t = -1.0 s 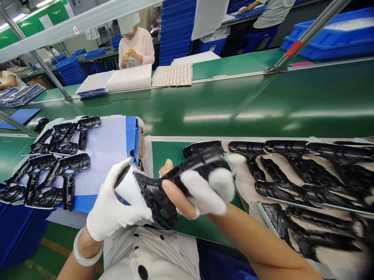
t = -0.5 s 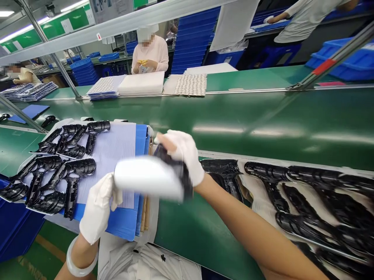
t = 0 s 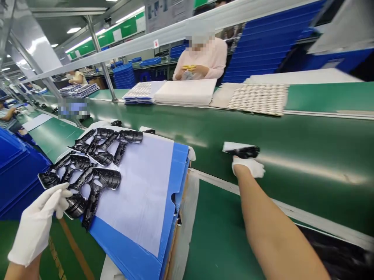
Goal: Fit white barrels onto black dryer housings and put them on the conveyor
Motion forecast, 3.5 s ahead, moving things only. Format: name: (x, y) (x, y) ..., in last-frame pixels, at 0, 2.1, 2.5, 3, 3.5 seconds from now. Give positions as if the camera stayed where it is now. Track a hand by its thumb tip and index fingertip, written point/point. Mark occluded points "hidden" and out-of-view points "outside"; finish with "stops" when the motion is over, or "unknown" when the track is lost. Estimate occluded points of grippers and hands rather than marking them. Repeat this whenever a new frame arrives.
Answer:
black dryer housing with white barrel: (241, 151) (214, 182) stops
black dryer housing with white barrel: (103, 143) (150, 244) outside outside outside
right hand: (227, 139)/(220, 146) (165, 247)/(164, 234) (162, 274)/outside outside outside

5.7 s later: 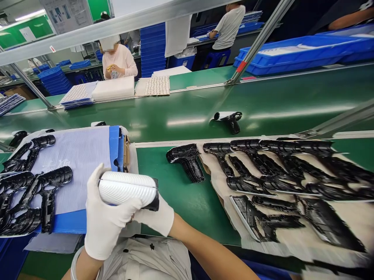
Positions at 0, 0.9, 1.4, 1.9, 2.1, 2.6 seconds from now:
black dryer housing with white barrel: (130, 191) (132, 190) (133, 194) (136, 197) (137, 197) (138, 199)
left hand: (135, 191)/(104, 165) (130, 194)/(111, 171) (135, 203)/(112, 172) (141, 211)/(116, 172) (144, 214)/(117, 171) (146, 216)/(118, 171)

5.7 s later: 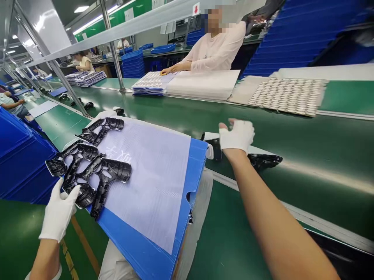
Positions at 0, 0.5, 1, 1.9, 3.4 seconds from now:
black and white dryer half shell: (111, 174) (112, 170) (167, 227) (162, 253) outside
black and white dryer half shell: (82, 193) (51, 202) (94, 224) hidden hidden
left hand: (79, 184)/(60, 177) (55, 198)/(51, 189) (103, 202)/(112, 182) outside/(155, 207) (165, 269)/(157, 205)
right hand: (219, 116)/(214, 120) (97, 211)/(105, 200) (181, 239)/(189, 234) (166, 258)/(172, 265) outside

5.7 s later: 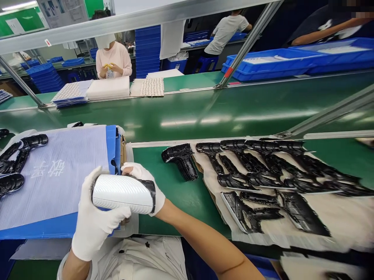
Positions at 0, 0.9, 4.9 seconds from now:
black and white dryer half shell: (124, 194) (124, 201) (97, 126)
black and white dryer half shell: (124, 194) (124, 201) (97, 126)
black and white dryer half shell: (9, 185) (9, 185) (51, 185)
left hand: (131, 204)/(99, 168) (119, 210)/(102, 170) outside

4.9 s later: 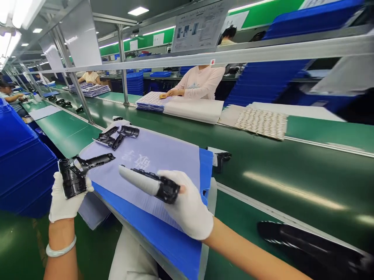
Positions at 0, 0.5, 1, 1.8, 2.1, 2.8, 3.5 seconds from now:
black and white dryer half shell: (151, 184) (224, 229) (271, 249) hidden outside hidden outside
black and white dryer half shell: (75, 175) (170, 190) (190, 223) (242, 241) (242, 248) (256, 257) (256, 257)
left hand: (58, 167)/(78, 164) (163, 193)/(176, 188) outside/(183, 181) (211, 240)/(193, 190) (227, 250)/(200, 196) (223, 242)/(210, 201) (212, 223)/(210, 201)
right hand: (167, 185)/(156, 178) (208, 216)/(203, 193) (203, 227)/(207, 236) outside outside outside outside

